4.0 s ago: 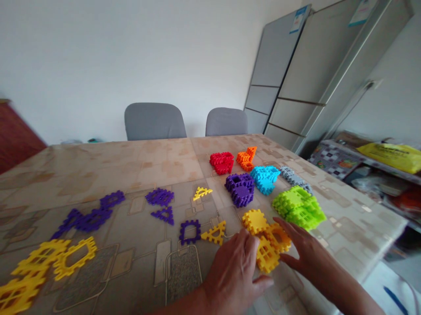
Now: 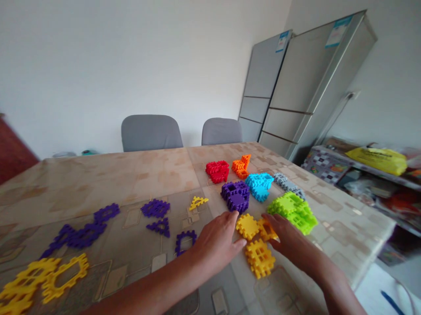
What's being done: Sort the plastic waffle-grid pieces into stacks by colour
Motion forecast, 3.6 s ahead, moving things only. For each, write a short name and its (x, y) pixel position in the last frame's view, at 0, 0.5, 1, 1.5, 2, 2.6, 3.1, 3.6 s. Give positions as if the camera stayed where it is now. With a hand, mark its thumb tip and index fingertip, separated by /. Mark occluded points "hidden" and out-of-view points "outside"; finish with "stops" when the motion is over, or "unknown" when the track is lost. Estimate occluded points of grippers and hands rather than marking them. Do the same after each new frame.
stack of yellow window-grid pieces: (260, 258) (260, 258) (260, 258) (260, 258) (260, 258) (262, 257) (262, 250) (260, 251)
stack of yellow open-frame pieces: (267, 228) (260, 222) (261, 223) (265, 225) stops
left hand: (240, 241)/(238, 213) (246, 239)/(244, 215) (247, 241)/(243, 217) (235, 233)/(238, 210) (235, 212)/(235, 213) (253, 241)/(244, 217) (252, 239)/(248, 216) (218, 214)/(225, 208)
right hand: (275, 239)/(260, 218) (270, 231)/(252, 209) (269, 233)/(252, 210) (274, 230)/(257, 210) (259, 213)/(244, 217) (261, 274)/(260, 225) (260, 261)/(261, 223) (267, 212)/(255, 193)

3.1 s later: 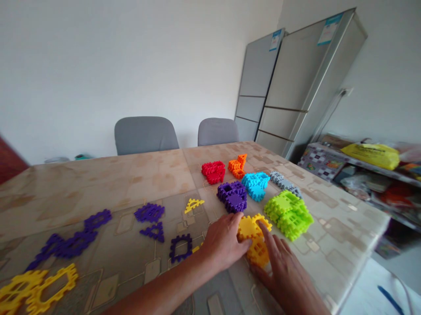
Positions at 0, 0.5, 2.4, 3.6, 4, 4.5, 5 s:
left hand: (249, 240)/(244, 216) (214, 216)/(221, 210) outside outside outside outside outside
right hand: (257, 262)/(257, 223) (263, 212)/(251, 194) outside/(130, 310) outside outside outside outside

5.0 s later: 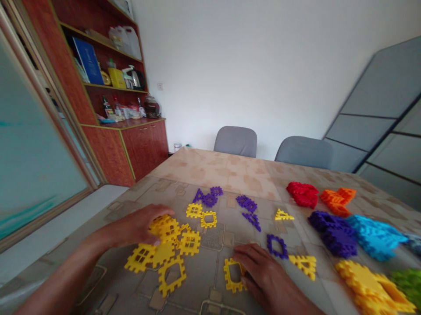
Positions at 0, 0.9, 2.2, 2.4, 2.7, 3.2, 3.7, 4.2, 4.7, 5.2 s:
yellow arch-frame piece: (209, 220) (209, 220) (209, 220) (209, 220) (209, 220) (209, 220) (209, 220) (209, 220) (209, 220) (217, 224)
yellow window-grid piece: (167, 228) (201, 234) (202, 255) (197, 256) (204, 248) (219, 275) (220, 273) (218, 273) (219, 276) (219, 276)
left hand: (163, 238)/(175, 214) (194, 243)/(203, 221) (188, 264)/(214, 254) (187, 258)/(210, 251) (196, 247)/(211, 247) (212, 263)/(232, 258) (216, 274)/(228, 251) (216, 290)/(231, 255) (196, 219)/(201, 210) (197, 242)/(208, 221)
right hand: (245, 276)/(229, 263) (250, 273)/(238, 252) (254, 297)/(238, 264) (253, 298)/(238, 267) (254, 301)/(241, 265) (262, 310)/(248, 248) (264, 293)/(251, 253) (264, 298)/(247, 259) (260, 269)/(240, 251) (219, 235)/(211, 218)

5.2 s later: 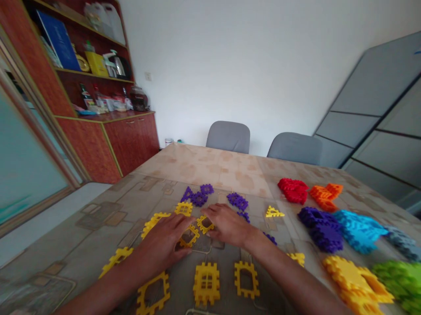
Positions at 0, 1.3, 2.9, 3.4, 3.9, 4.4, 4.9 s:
yellow arch-frame piece: (207, 223) (247, 276) (246, 277) (246, 277) (246, 277) (246, 277) hidden
yellow arch-frame piece: (189, 235) (196, 232) (252, 239) (250, 236) (252, 238) (259, 274) (247, 275)
yellow window-grid piece: (160, 219) (160, 219) (160, 219) (160, 219) (158, 221) (157, 211) (162, 219)
left hand: (184, 245)/(197, 222) (193, 241)/(200, 217) (180, 215)/(182, 198) (160, 210)/(167, 195) (156, 226)/(167, 207) (158, 213)/(161, 198) (165, 221)/(170, 204)
right hand: (208, 236)/(200, 218) (248, 302)/(234, 248) (266, 249)/(255, 236) (257, 247)/(240, 229) (256, 246)/(240, 225) (254, 278)/(249, 253) (239, 281)/(244, 258)

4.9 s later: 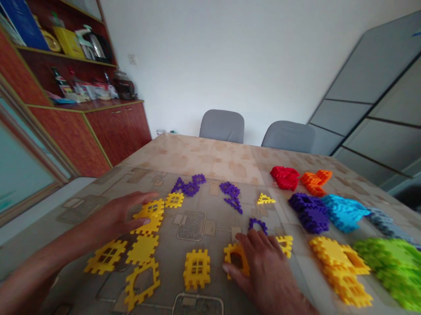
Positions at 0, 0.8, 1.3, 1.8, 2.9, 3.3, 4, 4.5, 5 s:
yellow arch-frame piece: (143, 282) (143, 282) (141, 289) (174, 259) (161, 259) (164, 264) (162, 261) (196, 257) (235, 252)
yellow window-grid piece: (151, 211) (184, 235) stops
left hand: (153, 213)/(158, 195) (161, 241)/(172, 220) (142, 306)/(162, 277) (173, 286)/(189, 285) (156, 279)/(158, 246) (159, 281)/(170, 257) (159, 269)/(165, 248) unknown
right hand: (229, 265)/(235, 243) (237, 286)/(224, 247) (239, 285)/(225, 247) (224, 288)/(221, 242) (231, 278)/(228, 250) (236, 277)/(227, 250) (239, 282)/(230, 239) (235, 296)/(229, 237) (247, 287)/(241, 237)

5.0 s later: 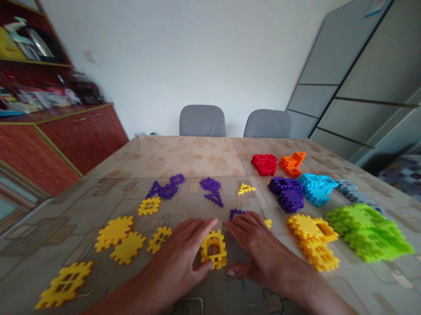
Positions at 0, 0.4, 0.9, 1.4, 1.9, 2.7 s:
yellow arch-frame piece: (213, 248) (213, 252) (213, 253) (294, 226) (328, 225) (327, 227)
left hand: (197, 257)/(218, 223) (191, 244)/(203, 217) (182, 241)/(195, 223) (181, 241)/(190, 219) (182, 240)/(193, 220) (180, 241)/(196, 225)
right hand: (227, 279)/(221, 231) (212, 292)/(207, 237) (214, 278)/(212, 241) (301, 241)/(283, 219) (343, 236)/(318, 219) (342, 237)/(315, 222)

